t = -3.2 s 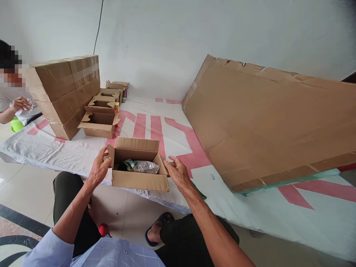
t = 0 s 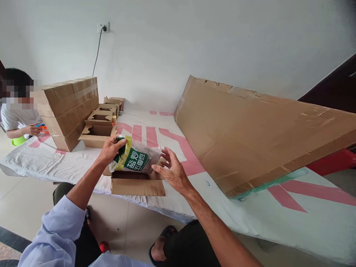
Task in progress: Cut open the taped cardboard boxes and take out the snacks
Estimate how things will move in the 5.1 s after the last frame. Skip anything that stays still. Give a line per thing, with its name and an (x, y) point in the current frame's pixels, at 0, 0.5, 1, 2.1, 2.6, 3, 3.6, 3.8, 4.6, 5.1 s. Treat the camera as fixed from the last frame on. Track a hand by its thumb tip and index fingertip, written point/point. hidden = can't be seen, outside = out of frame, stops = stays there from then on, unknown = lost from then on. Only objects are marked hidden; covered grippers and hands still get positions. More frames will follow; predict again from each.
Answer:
small open cardboard box: (137, 176) (137, 176) (137, 176) (137, 176) (137, 176) (137, 176) (135, 174) (131, 175) (87, 161) (89, 157)
green and clear snack bag: (136, 158) (137, 156) (151, 138) (128, 138) (129, 138) (129, 139) (172, 136) (179, 138) (103, 142) (112, 146)
left hand: (129, 140)/(124, 144) (145, 136)/(136, 138) (131, 139)/(130, 134) (124, 151)/(123, 145) (125, 150)/(123, 146) (125, 152)/(123, 147) (136, 195)/(137, 187) (120, 188)/(124, 189) (77, 175)/(79, 178) (84, 174)/(72, 167)
right hand: (151, 163)/(160, 147) (150, 164)/(142, 149) (148, 148)/(145, 145) (133, 148)/(130, 145) (134, 148)/(131, 146) (134, 150)/(131, 147) (169, 148)/(170, 145) (176, 149)/(178, 146) (110, 151)/(109, 148) (111, 150)/(111, 142)

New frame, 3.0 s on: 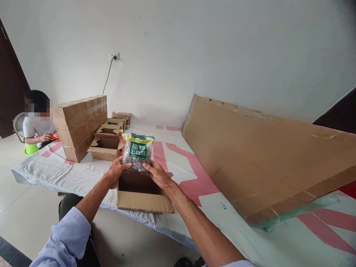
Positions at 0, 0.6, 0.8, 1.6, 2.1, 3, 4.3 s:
small open cardboard box: (144, 190) (143, 188) (139, 189) (95, 171) (98, 167) (102, 161) (100, 157)
green and clear snack bag: (137, 152) (181, 151) (188, 154) (111, 154) (120, 158) hidden (120, 155)
left hand: (133, 164)/(132, 159) (144, 212)/(145, 203) (127, 202)/(132, 204) (86, 184)/(87, 188) (92, 185)/(81, 176) (108, 172)/(96, 171) (104, 166)/(97, 169)
right hand: (142, 163)/(140, 160) (178, 164)/(180, 160) (186, 165)/(188, 163) (118, 163)/(117, 160) (119, 162)/(119, 154) (148, 185)/(147, 178) (169, 197)/(167, 193)

